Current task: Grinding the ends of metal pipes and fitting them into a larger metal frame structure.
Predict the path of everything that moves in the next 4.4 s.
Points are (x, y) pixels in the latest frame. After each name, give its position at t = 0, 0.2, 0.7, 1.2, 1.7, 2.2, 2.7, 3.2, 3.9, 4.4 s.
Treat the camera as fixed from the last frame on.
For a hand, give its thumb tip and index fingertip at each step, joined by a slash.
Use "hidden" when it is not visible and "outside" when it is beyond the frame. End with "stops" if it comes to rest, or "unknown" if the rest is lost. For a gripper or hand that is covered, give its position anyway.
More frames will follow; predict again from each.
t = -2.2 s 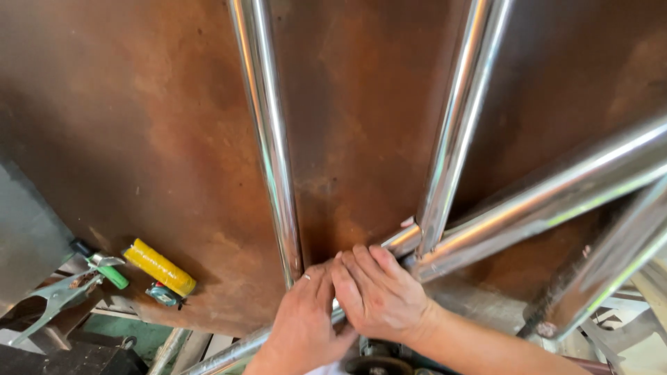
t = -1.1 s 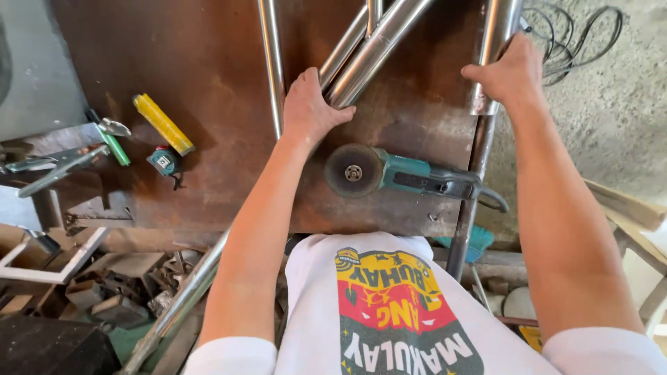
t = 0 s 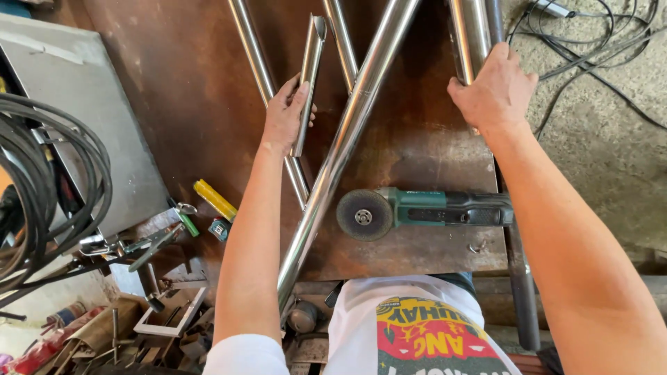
short notched steel pipe: (307, 85) (311, 85) (313, 93) (328, 87) (340, 112) (338, 115) (340, 125) (342, 123) (321, 114) (350, 190)
teal angle grinder: (423, 210) (423, 210) (423, 210) (423, 210) (423, 210) (423, 210) (423, 210) (423, 210) (431, 206) (486, 265)
left hand: (305, 86)/(304, 75) (313, 89)/(310, 73) (315, 119)/(309, 77) (323, 113)/(320, 75) (330, 133)/(330, 107) (342, 137)/(330, 101) (333, 145)/(333, 108) (340, 143)/(337, 130) (322, 135)/(319, 117) (339, 205)/(349, 175)
right hand: (458, 79)/(493, 60) (458, 80)/(494, 61) (460, 71)/(498, 56) (474, 66)/(505, 57) (482, 61)/(504, 59) (489, 52)/(515, 58) (475, 53)/(506, 45) (495, 46)/(526, 33) (452, 229)/(443, 189) (489, 294)/(497, 261)

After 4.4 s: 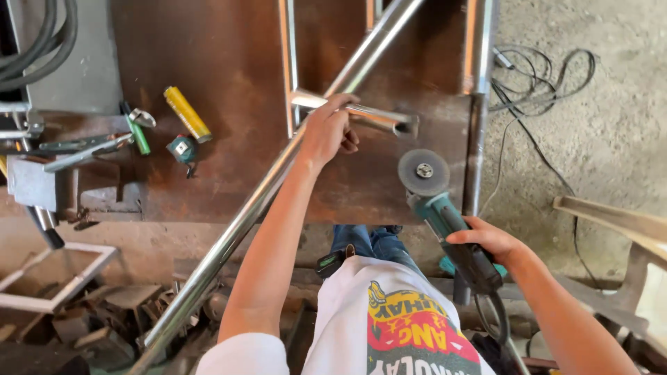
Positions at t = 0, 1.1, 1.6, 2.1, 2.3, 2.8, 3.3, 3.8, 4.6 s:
short notched steel pipe: (356, 112) (394, 178) (453, 211) (450, 212) (450, 213) (457, 217) (459, 224) (452, 218) (453, 217)
teal angle grinder: (446, 219) (483, 238) (567, 254) (563, 249) (563, 250) (559, 253) (553, 252) (566, 253) (566, 251)
left hand: (345, 122)/(357, 101) (404, 197)/(380, 192) (460, 220)/(444, 208) (457, 218)/(443, 209) (457, 221)/(442, 213) (460, 227)/(444, 222) (465, 234)/(448, 231) (458, 228)/(440, 220) (460, 227)/(440, 219)
right hand: (447, 242)/(451, 223) (481, 290)/(484, 247) (579, 299)/(594, 246) (573, 289)/(584, 241) (576, 291)/(584, 242) (566, 296)/(580, 243) (558, 295)/(575, 244) (579, 300)/(591, 248) (581, 294)/(589, 245)

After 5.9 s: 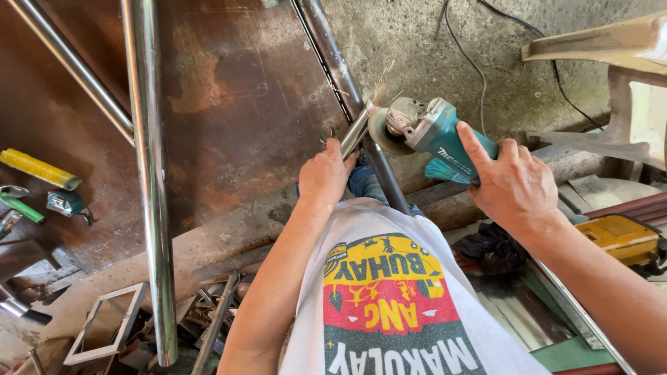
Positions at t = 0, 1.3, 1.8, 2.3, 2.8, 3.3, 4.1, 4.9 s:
short notched steel pipe: (343, 148) (217, 151) (113, 105) outside outside outside (128, 26) (130, 41)
teal angle grinder: (448, 139) (444, 121) (423, 142) (387, 140) (356, 156) (360, 160) (364, 161) (347, 155)
left hand: (354, 154)/(332, 158) (231, 154)/(214, 151) (86, 95)/(95, 73) (70, 9)/outside outside outside (140, 46)/(115, 12) (134, 69)/(118, 8)
right hand: (480, 184)/(463, 123) (438, 182)/(457, 124) (411, 196)/(438, 147) (374, 196)/(403, 153) (339, 209)/(372, 165) (342, 212)/(375, 166) (347, 210)/(380, 165) (333, 202)/(360, 160)

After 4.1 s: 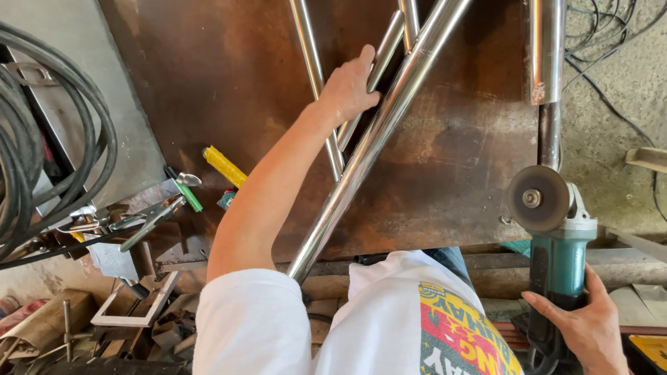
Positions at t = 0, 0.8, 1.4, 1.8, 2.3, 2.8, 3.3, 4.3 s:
short notched steel pipe: (371, 79) (371, 94) (369, 93) (374, 93) (375, 89) (378, 90) (374, 89) (370, 92)
teal angle grinder: (557, 258) (548, 251) (533, 232) (532, 223) (529, 220) (531, 223) (525, 223) (526, 240)
left hand: (370, 96)/(368, 67) (365, 117)/(372, 63) (365, 111)/(379, 78) (370, 111)/(376, 68) (371, 108)/(374, 65) (370, 108)/(375, 67) (364, 99)/(373, 74) (376, 89)/(388, 21)
right hand: (532, 300)/(570, 266) (526, 291)/(558, 258) (526, 279)/(547, 243) (531, 274)/(551, 242) (531, 271)/(549, 241) (532, 273)/(550, 242) (522, 273)/(543, 237) (504, 286)/(530, 247)

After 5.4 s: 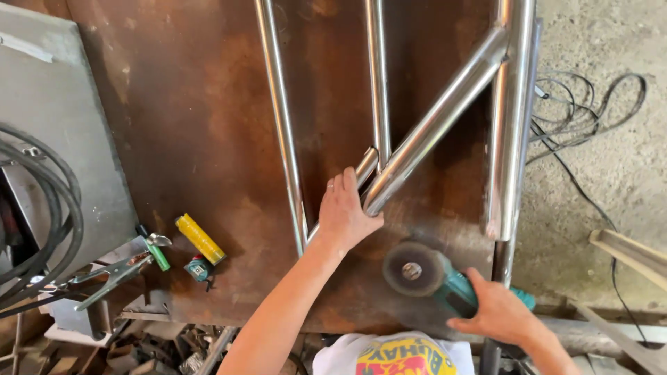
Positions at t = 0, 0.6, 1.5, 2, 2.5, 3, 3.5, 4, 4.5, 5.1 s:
teal angle grinder: (453, 289) (443, 267) (438, 276) stops
left hand: (376, 209)/(352, 175) (378, 210)/(351, 166) (263, 233)/(274, 222) (289, 233)/(300, 223) (300, 234)/(305, 226) (304, 240)/(308, 228) (313, 248)/(309, 228) (305, 245)/(307, 226) (307, 248)/(305, 228) (305, 245)/(302, 229)
right hand: (454, 324)/(467, 279) (458, 289)/(450, 245) (351, 208)/(344, 189) (352, 208)/(347, 190) (349, 217)/(343, 196) (347, 217)/(342, 196) (347, 218)/(337, 198) stops

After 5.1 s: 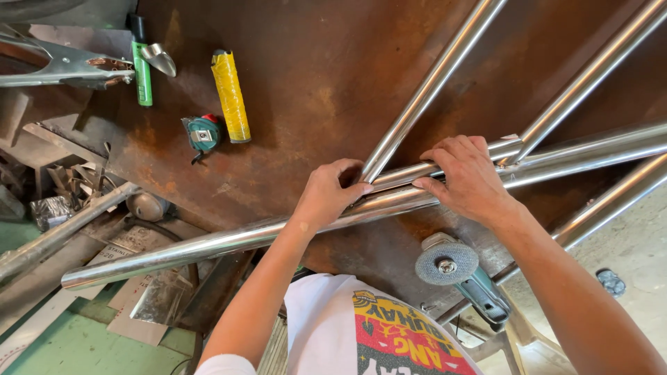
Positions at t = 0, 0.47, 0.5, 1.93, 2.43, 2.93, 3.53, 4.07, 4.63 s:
short notched steel pipe: (444, 166) (440, 161) (439, 160) (161, 233) hidden hidden hidden hidden hidden
left hand: (370, 190)/(362, 166) (311, 232)/(303, 211) (299, 239)/(290, 219) outside outside outside outside outside outside
right hand: (417, 184)/(422, 157) (409, 182)/(419, 150) (409, 180)/(418, 148) (176, 241)/(164, 227) unknown

